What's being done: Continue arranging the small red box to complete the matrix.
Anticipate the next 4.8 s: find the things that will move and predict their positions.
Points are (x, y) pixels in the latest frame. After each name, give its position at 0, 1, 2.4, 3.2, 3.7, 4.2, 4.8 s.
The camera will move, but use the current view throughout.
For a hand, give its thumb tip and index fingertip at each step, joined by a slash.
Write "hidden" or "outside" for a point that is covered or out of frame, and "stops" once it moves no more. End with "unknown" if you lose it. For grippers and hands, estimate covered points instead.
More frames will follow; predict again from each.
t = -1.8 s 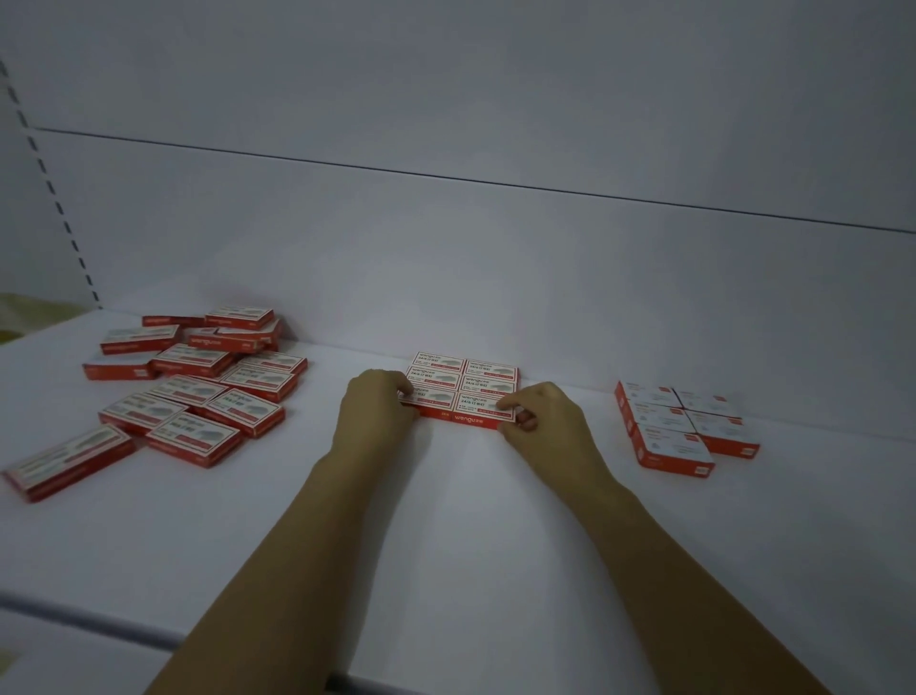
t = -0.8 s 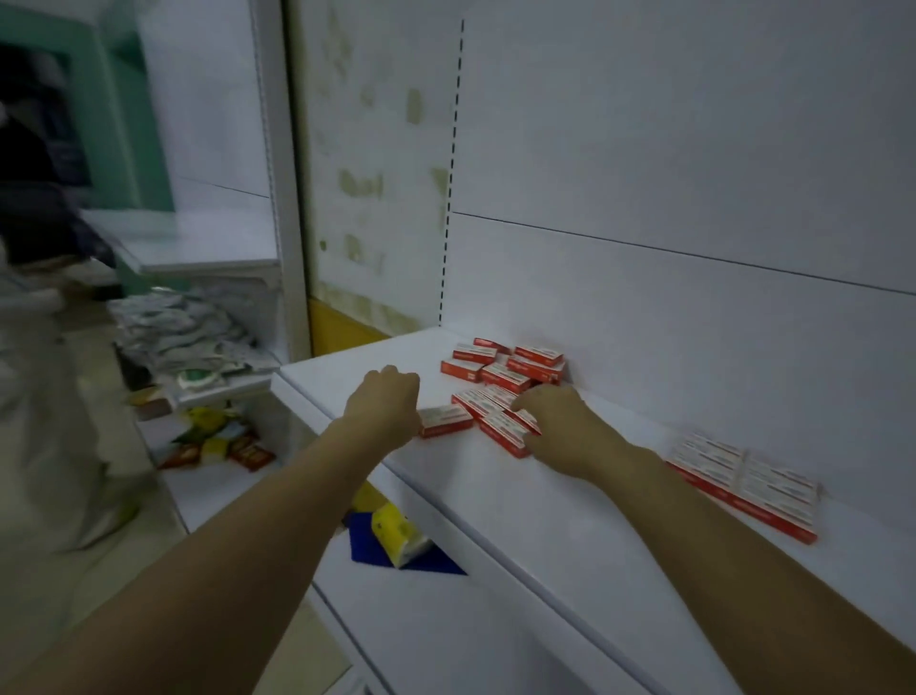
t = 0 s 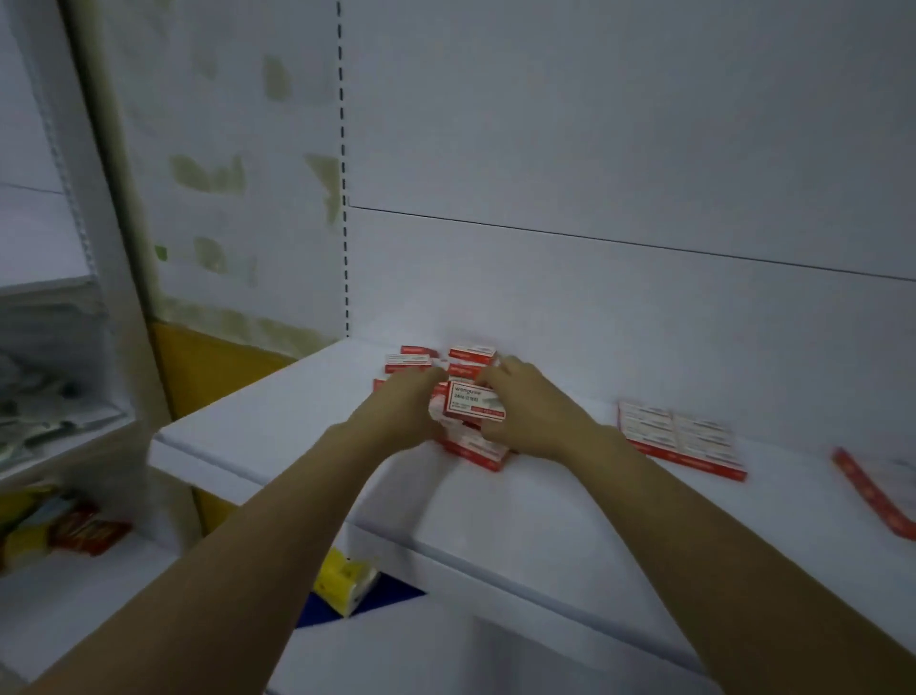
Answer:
small red staple box: (474, 401) (681, 389) (684, 400) (673, 397) (662, 435) (657, 461) (650, 454)
left hand: (453, 422)/(459, 383) (668, 383)/(672, 386) (690, 421)/(700, 375) (660, 408)/(655, 375) (642, 446)/(639, 407) (644, 467)/(634, 451) (614, 442)/(611, 442)
right hand: (474, 423)/(470, 374) (712, 387)/(698, 383) (682, 429)/(686, 400) (688, 410)/(702, 379) (680, 459)/(681, 423) (676, 481)/(678, 456) (662, 458)/(661, 437)

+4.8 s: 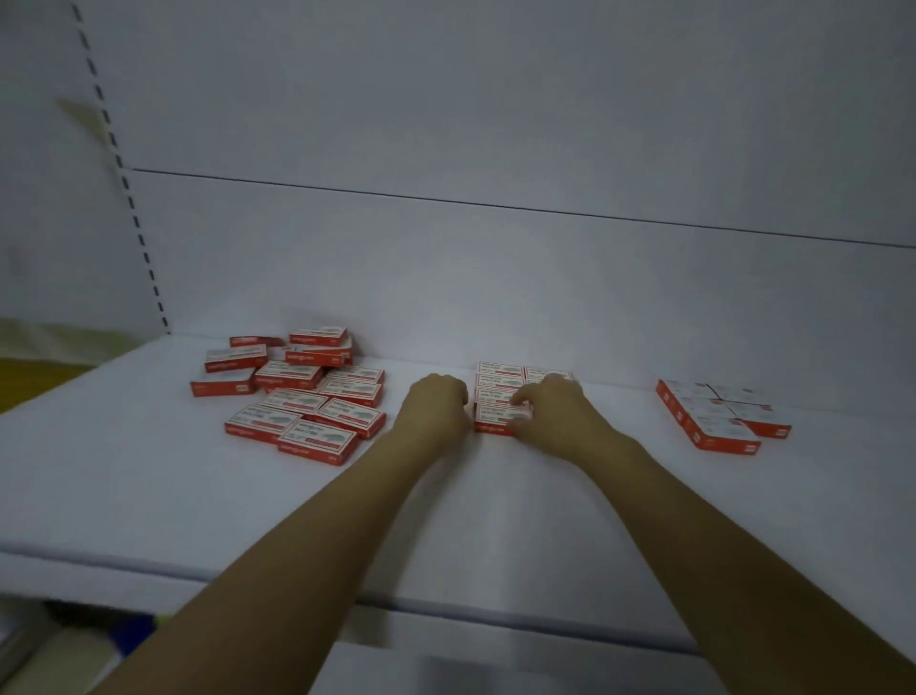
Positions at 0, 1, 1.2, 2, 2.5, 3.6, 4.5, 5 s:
small red staple box: (318, 440) (313, 446) (337, 434) (512, 345) (515, 363) (510, 349) (526, 336) (522, 341)
left hand: (462, 410)/(460, 410) (180, 457)/(168, 431) (272, 438)/(263, 408) (494, 353)/(485, 315) (499, 339)/(496, 377) (505, 381)/(503, 353) (501, 344)/(504, 309) (509, 355)/(499, 323)
right hand: (507, 418)/(508, 397) (316, 458)/(322, 440) (344, 447)/(347, 418) (527, 359)/(524, 323) (536, 341)/(519, 362) (510, 355)/(516, 314) (531, 343)/(545, 324) (533, 361)/(537, 322)

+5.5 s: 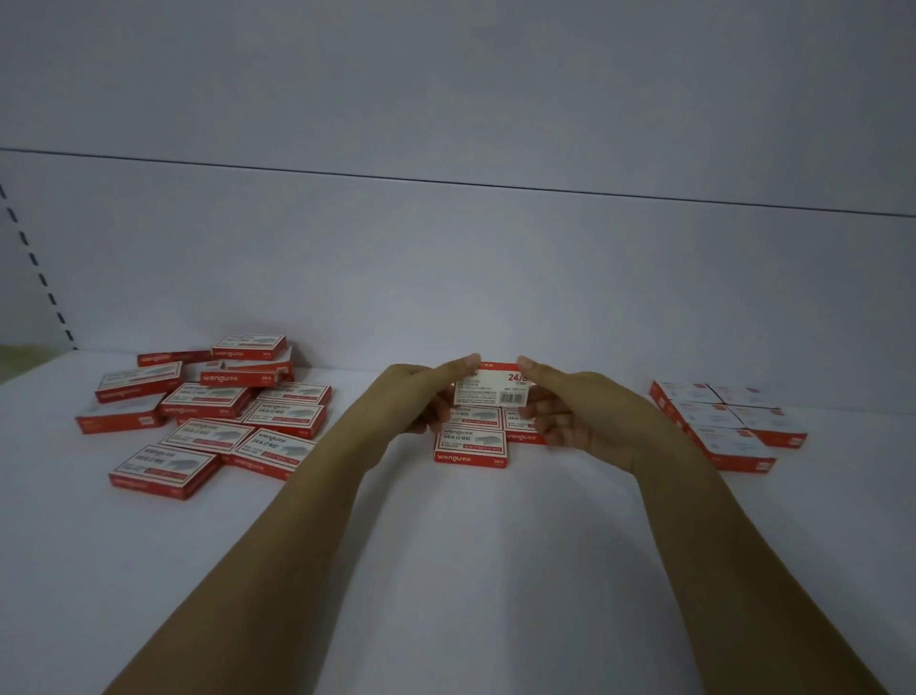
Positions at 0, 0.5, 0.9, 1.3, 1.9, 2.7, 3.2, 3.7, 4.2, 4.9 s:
small red staple box: (494, 384) (495, 398) (551, 437) (552, 462) (541, 453) (521, 456) stops
small red staple box: (275, 453) (275, 453) (275, 453) (275, 453) (275, 453) (275, 453) (274, 452) (406, 390) (457, 367) (464, 362)
left hand: (475, 356)/(462, 402) (474, 423)/(470, 380) (502, 441)/(482, 388) (465, 461)/(443, 441) (462, 453)/(443, 446) (236, 433)/(249, 412) (157, 432)/(179, 405) (379, 410)/(374, 355) (427, 378)/(428, 336) (438, 354)/(438, 363)
right hand: (512, 364)/(509, 404) (519, 423)/(519, 379) (560, 461)/(565, 411) (555, 478)/(565, 437) (548, 465)/(546, 436) (344, 452)/(364, 408) (274, 468)/(304, 433) (418, 400)/(417, 356) (484, 379)/(470, 335) (487, 363)/(492, 341)

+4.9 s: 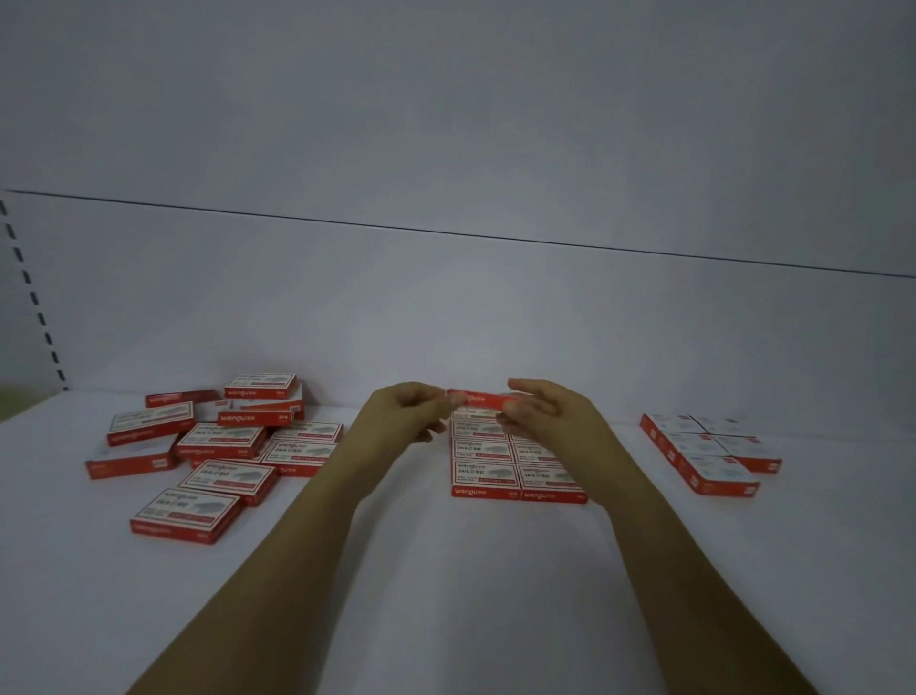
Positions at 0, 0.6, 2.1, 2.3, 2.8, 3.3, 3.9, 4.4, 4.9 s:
small red staple box: (484, 400) (482, 419) (481, 410) (486, 394) (484, 392) (490, 385) (489, 485) (489, 515) (471, 517)
left hand: (458, 393)/(456, 401) (461, 396)/(457, 440) (488, 429)/(490, 381) (472, 412)/(465, 367) (468, 409)/(457, 373) (465, 403)/(461, 359) (466, 503)/(464, 453) (471, 524)/(458, 495) (381, 501)/(376, 446)
right hand: (504, 400)/(505, 379) (505, 393)/(488, 413) (484, 431)/(487, 397) (496, 408)/(507, 370) (495, 406)/(506, 368) (502, 398)/(515, 360) (501, 508)/(505, 455) (502, 527)/(512, 494) (454, 494)/(460, 451)

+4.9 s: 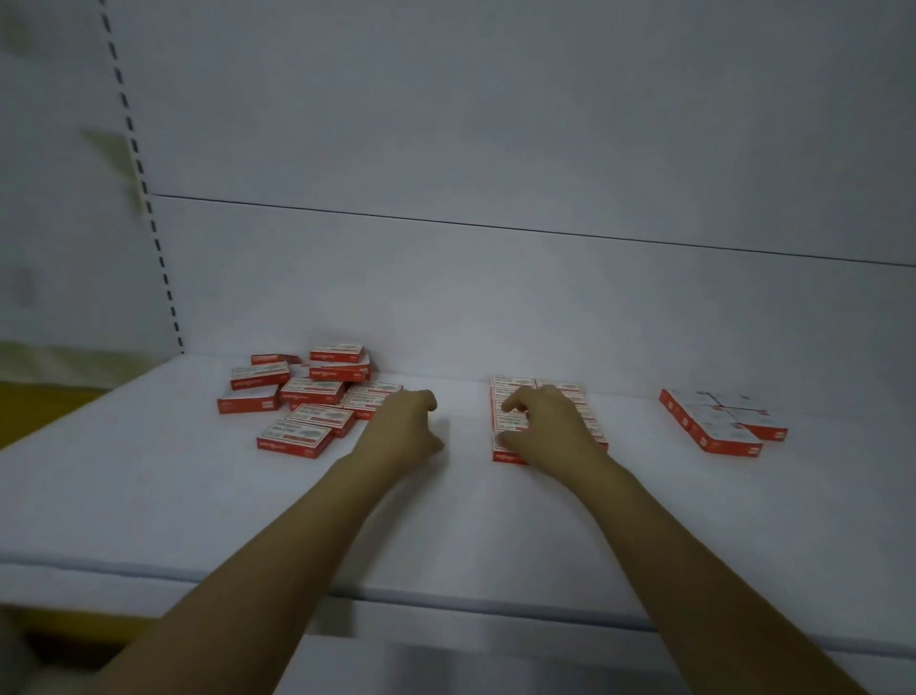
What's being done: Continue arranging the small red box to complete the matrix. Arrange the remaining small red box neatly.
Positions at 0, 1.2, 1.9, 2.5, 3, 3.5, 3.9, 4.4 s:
small red staple box: (295, 437) (342, 423) (485, 383) (492, 376) (499, 389) (479, 387) (491, 377) (505, 395)
left hand: (437, 438)/(433, 398) (271, 438)/(254, 386) (467, 392)/(465, 355) (481, 386)/(476, 356) (481, 374)/(479, 394) (486, 417)/(494, 382) (487, 403)/(479, 371) (509, 418)/(511, 373)
right hand: (495, 434)/(500, 403) (339, 435)/(339, 406) (505, 398)/(491, 359) (507, 388)/(511, 357) (518, 363)/(509, 389) (469, 400)/(471, 361) (497, 387)/(506, 353) (498, 416)/(502, 389)

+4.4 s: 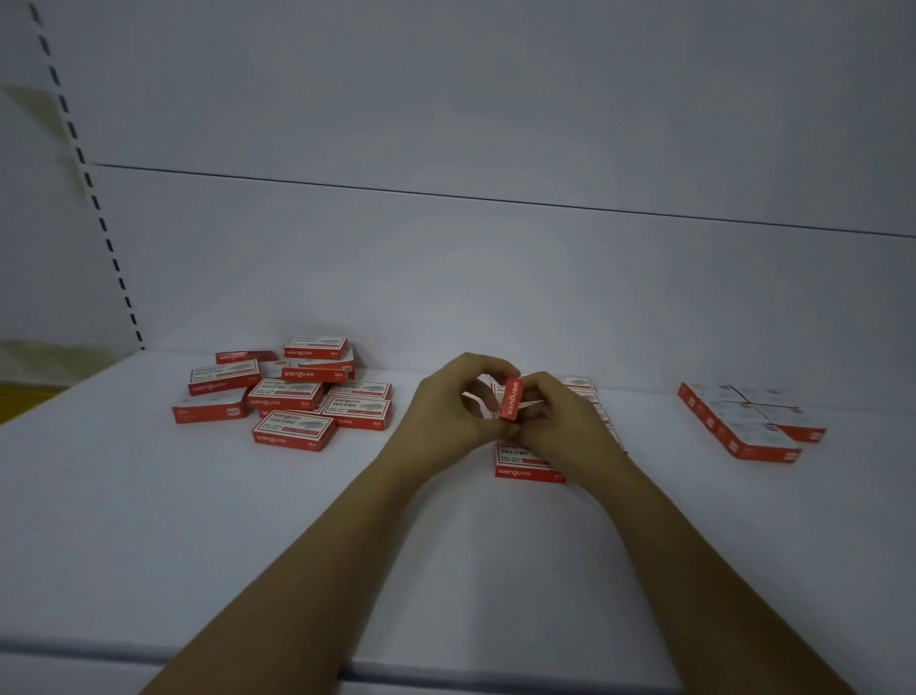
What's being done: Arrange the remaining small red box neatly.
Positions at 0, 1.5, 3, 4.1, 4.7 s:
small red staple box: (511, 398) (497, 380) (610, 465) hidden (604, 469)
left hand: (515, 427)/(519, 375) (477, 397)/(472, 352) (519, 470)/(503, 438) (348, 434)/(330, 421) (172, 445)/(139, 425)
right hand: (502, 423)/(507, 391) (522, 395)/(524, 344) (619, 485)/(618, 442) (440, 434)/(449, 401) (285, 445)/(296, 410)

